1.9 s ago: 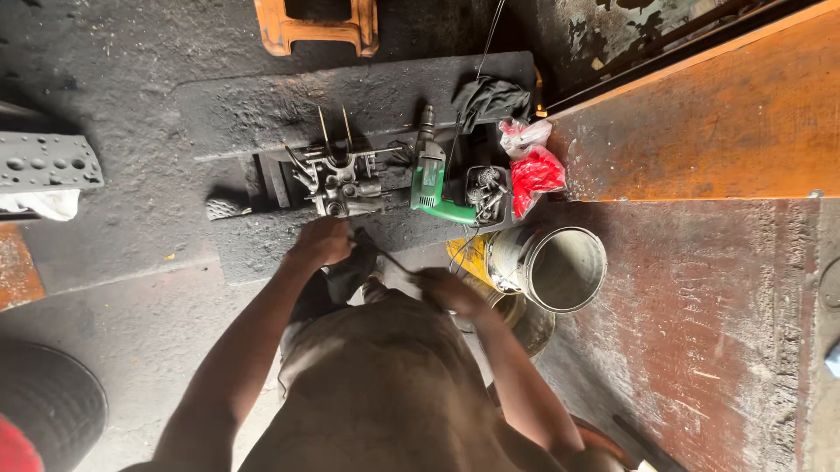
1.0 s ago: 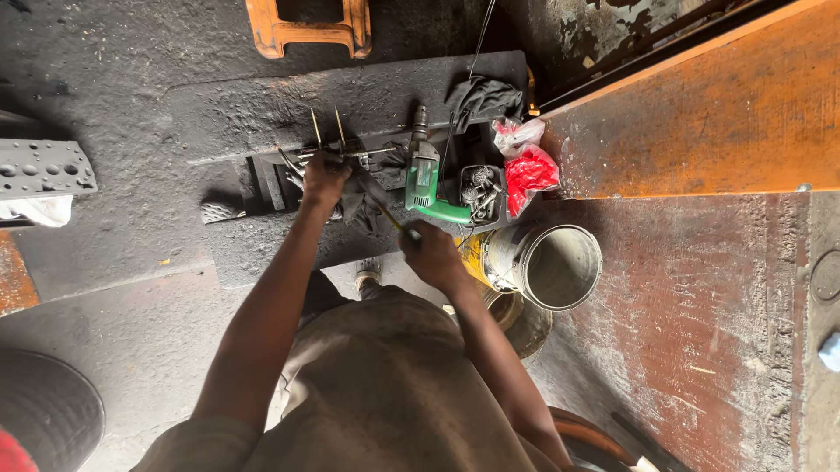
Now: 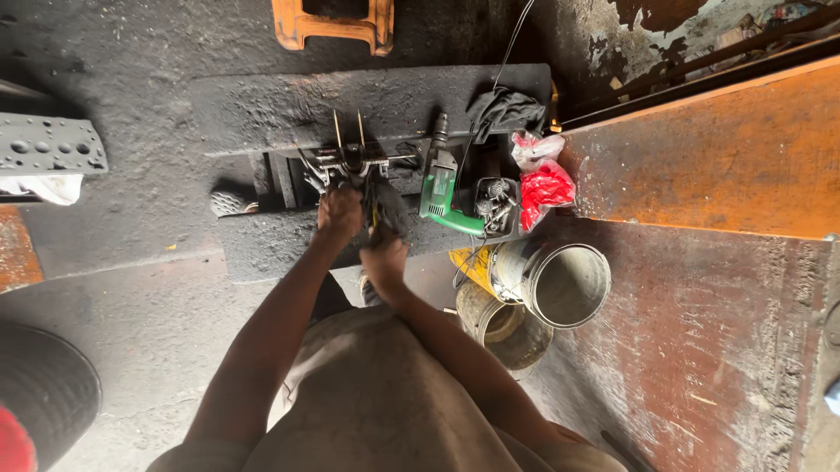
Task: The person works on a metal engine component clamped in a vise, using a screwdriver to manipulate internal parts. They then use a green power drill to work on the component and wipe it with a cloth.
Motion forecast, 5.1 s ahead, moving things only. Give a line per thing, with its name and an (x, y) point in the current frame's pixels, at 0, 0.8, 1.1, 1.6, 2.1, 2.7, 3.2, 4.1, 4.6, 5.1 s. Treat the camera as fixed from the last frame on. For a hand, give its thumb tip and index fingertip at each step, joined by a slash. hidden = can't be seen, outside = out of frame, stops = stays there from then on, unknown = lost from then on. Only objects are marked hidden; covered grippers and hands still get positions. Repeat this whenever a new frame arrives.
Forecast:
long screwdriver with dark handle: (374, 220) (446, 267) (437, 250) (384, 213) (378, 224) (401, 272) (435, 263) (374, 225) (364, 218) (356, 212)
dark wiping rag: (383, 206) (354, 225) (360, 217) (370, 200) (373, 201) (362, 231) (368, 209) (369, 199) stops
left hand: (356, 211)/(355, 200) (359, 196)/(356, 200) (377, 162)/(367, 166) (364, 190)/(362, 177) (362, 202)/(364, 193) (361, 252)/(362, 248) (371, 184)/(365, 179) (365, 200)/(359, 186) (356, 187)/(353, 185) (367, 193)/(356, 183)
right hand: (372, 224)/(369, 224) (442, 290)/(438, 285) (440, 268)/(448, 257) (385, 226)/(389, 223) (377, 225)/(373, 228) (399, 279)/(399, 282) (440, 281)/(450, 274) (365, 236)/(377, 229) (365, 220)/(374, 217) (339, 225)/(357, 212)

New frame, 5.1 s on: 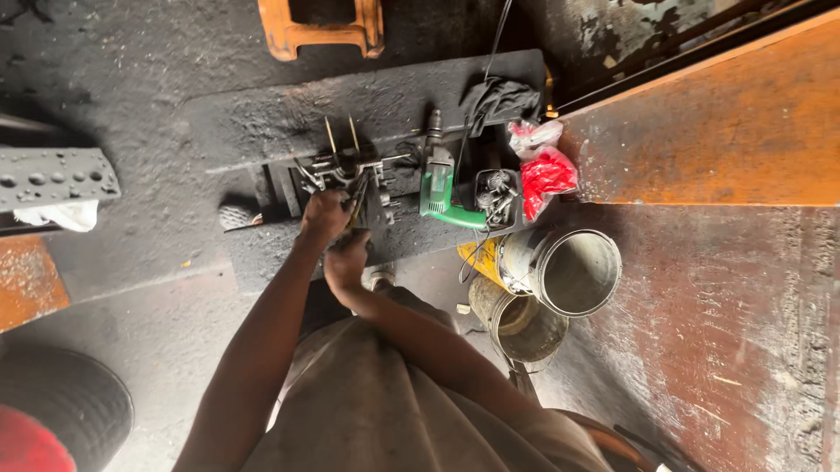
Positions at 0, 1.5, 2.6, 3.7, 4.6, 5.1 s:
long screwdriver with dark handle: (354, 214) (431, 271) (355, 210) (341, 221) (332, 295) (393, 274)
dark wiping rag: (364, 202) (303, 219) (326, 199) (307, 193) (263, 257) (299, 222)
left hand: (365, 195)/(354, 185) (315, 230)/(307, 211) (345, 194)/(335, 179) (320, 186)/(325, 196) (289, 220)/(268, 221) (312, 202)/(306, 192)
right hand: (338, 229)/(355, 214) (451, 289)/(447, 276) (354, 215)/(365, 218) (332, 231)/(341, 238) (324, 299)/(335, 282) (398, 307)/(406, 293)

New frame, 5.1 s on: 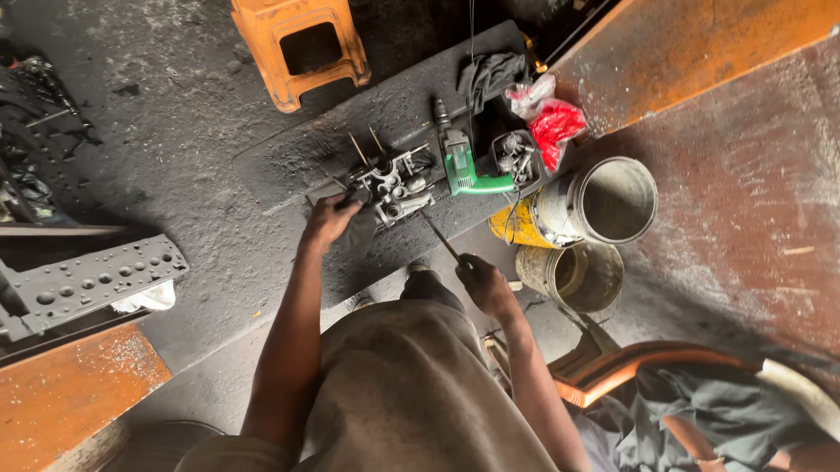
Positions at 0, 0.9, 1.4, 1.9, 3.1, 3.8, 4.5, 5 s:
long screwdriver with dark handle: (448, 245) (407, 212) (383, 192) (361, 222) (399, 202) (419, 226) (444, 218) (395, 213)
dark wiping rag: (357, 223) (366, 222) (375, 207) (362, 214) (368, 203) (294, 248) (377, 200) (366, 195)
left hand: (364, 201)/(354, 198) (378, 179)/(367, 182) (381, 191)/(374, 199) (373, 201)/(370, 204) (367, 193)/(358, 196) (300, 243)/(266, 254) (369, 183)/(364, 201) (370, 186)/(352, 185)
right hand: (461, 271)/(464, 259) (372, 201)/(370, 182) (377, 200)/(389, 199) (346, 224)/(359, 212) (419, 214)/(412, 210) (425, 225)/(428, 225) (455, 229)/(455, 214) (400, 227)/(402, 229)

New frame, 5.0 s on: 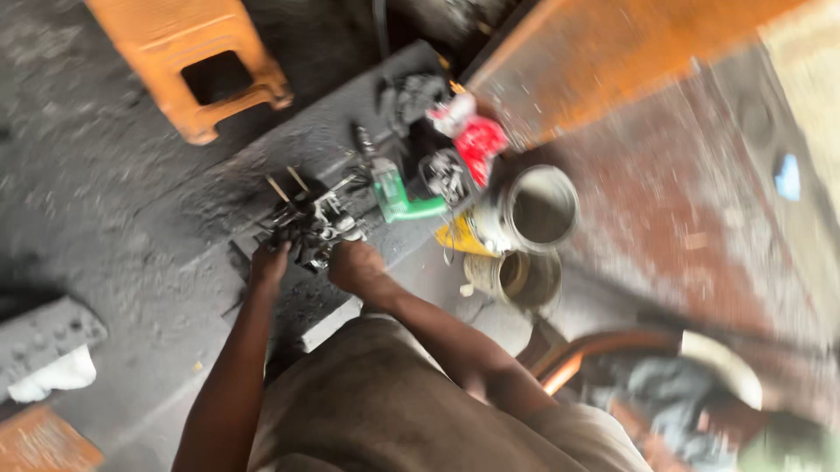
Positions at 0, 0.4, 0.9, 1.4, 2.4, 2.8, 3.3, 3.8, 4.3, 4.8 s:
long screwdriver with dark handle: (328, 249) (298, 245) (299, 260) (301, 275) (332, 241) (288, 228) (337, 247) (404, 285) (371, 276) (309, 241)
dark wiping rag: (295, 233) (290, 237) (292, 243) (286, 258) (305, 226) (287, 250) (298, 253) (292, 252) (282, 240) (286, 239)
left hand: (298, 225)/(279, 224) (297, 235)/(293, 246) (302, 252)/(292, 267) (288, 264)/(272, 257) (309, 246)/(287, 225) (288, 254)/(286, 250) (293, 239)/(287, 241) (280, 275)/(271, 261) (303, 247)/(272, 213) (301, 239)/(255, 224)
right hand: (335, 263)/(339, 264) (276, 266)/(281, 268) (293, 274)/(299, 274) (295, 289)/(305, 273) (343, 249)/(347, 249) (302, 239)/(306, 232) (337, 245)/(352, 244) (413, 288)/(411, 286) (387, 289)/(389, 276) (314, 253)/(324, 242)

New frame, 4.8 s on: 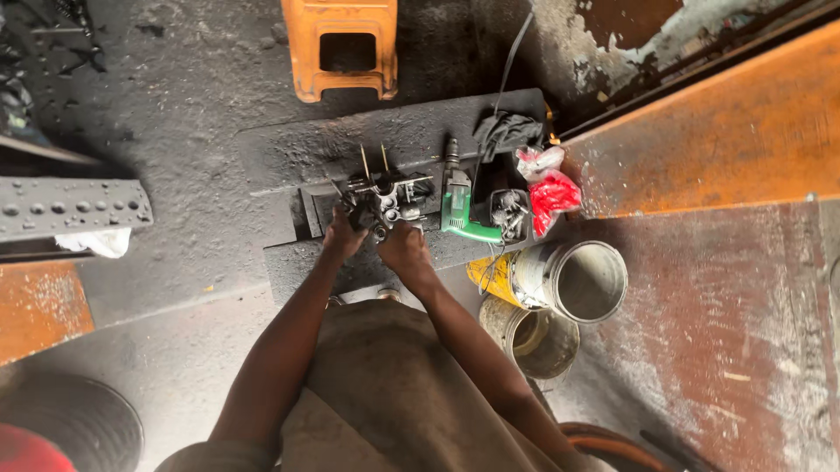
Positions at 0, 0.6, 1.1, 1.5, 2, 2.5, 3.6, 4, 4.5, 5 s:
long screwdriver with dark handle: (383, 222) (365, 232) (351, 240) (357, 229) (402, 270) (408, 204) (411, 203) (412, 201) (489, 204) (408, 230)
dark wiping rag: (364, 212) (352, 247) (346, 228) (348, 227) (361, 260) (391, 222) (371, 208) (386, 214) (385, 243) (371, 213)
left hand: (375, 218)/(344, 189) (375, 209)/(366, 211) (362, 221)/(342, 208) (360, 214)/(344, 203) (371, 254)/(358, 243) (411, 231)/(397, 238) (390, 211)/(394, 218) (411, 211)/(410, 215) (378, 241)/(375, 245) (358, 213)/(355, 220)
right hand: (383, 233)/(394, 228) (349, 207)/(355, 197) (334, 241)/(345, 237) (350, 226)/(346, 237) (394, 280)/(395, 262) (433, 214)/(425, 205) (430, 201)/(410, 196) (425, 199)/(419, 197) (512, 206)/(503, 203) (418, 242)/(414, 231)

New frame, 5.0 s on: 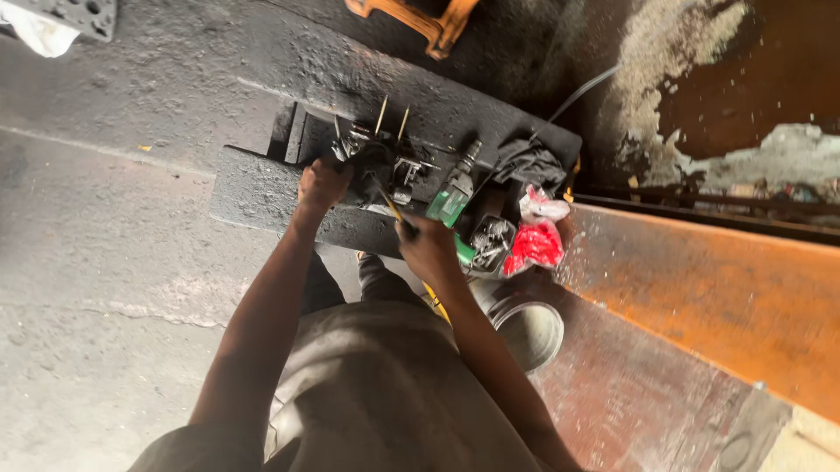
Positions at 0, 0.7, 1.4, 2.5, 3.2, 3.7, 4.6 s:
long screwdriver with dark handle: (395, 211) (327, 204) (351, 260) (371, 159) (338, 202) (361, 204) (372, 231)
dark wiping rag: (367, 170) (354, 181) (246, 151) (347, 167) (337, 175) (343, 178) (337, 157)
left hand: (355, 163)/(347, 167) (342, 187)/(343, 182) (268, 144)/(259, 152) (360, 179)/(351, 167) (352, 170)/(344, 141) (340, 186)/(332, 172) (347, 151)/(341, 133)
right hand: (399, 228)/(401, 214) (307, 200)/(343, 181) (357, 290)/(364, 276) (360, 181)/(373, 172) (310, 209)/(341, 196) (333, 225)/(352, 214) (372, 247)/(375, 242)

